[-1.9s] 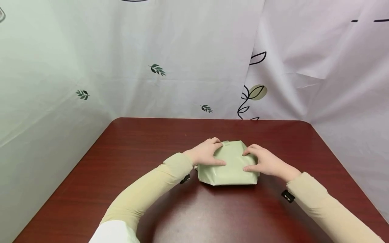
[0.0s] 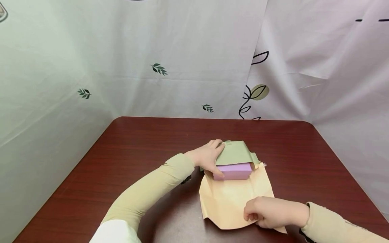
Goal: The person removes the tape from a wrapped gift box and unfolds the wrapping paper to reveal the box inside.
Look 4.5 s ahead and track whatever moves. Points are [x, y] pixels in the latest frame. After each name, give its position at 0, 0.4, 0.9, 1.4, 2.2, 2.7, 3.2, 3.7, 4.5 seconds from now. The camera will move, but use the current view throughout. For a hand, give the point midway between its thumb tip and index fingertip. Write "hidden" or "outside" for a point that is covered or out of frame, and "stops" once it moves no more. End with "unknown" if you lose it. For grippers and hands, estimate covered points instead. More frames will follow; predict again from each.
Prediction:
left hand: [223, 161] [223, 160] [222, 160] [223, 160] [223, 162] [213, 160] [206, 145] [202, 134] [208, 135]
right hand: [254, 225] [252, 234] [253, 235] [247, 211] [245, 162] [247, 159] [254, 148] [257, 140] [252, 129]

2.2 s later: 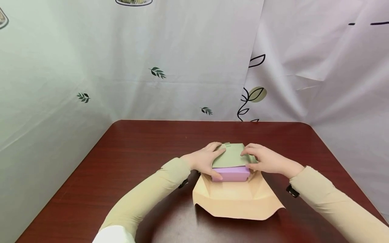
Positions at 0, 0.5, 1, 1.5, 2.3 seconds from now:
left hand: [222, 164] [212, 162] [205, 147] [200, 136] [207, 137]
right hand: [243, 163] [246, 161] [253, 150] [255, 141] [251, 131]

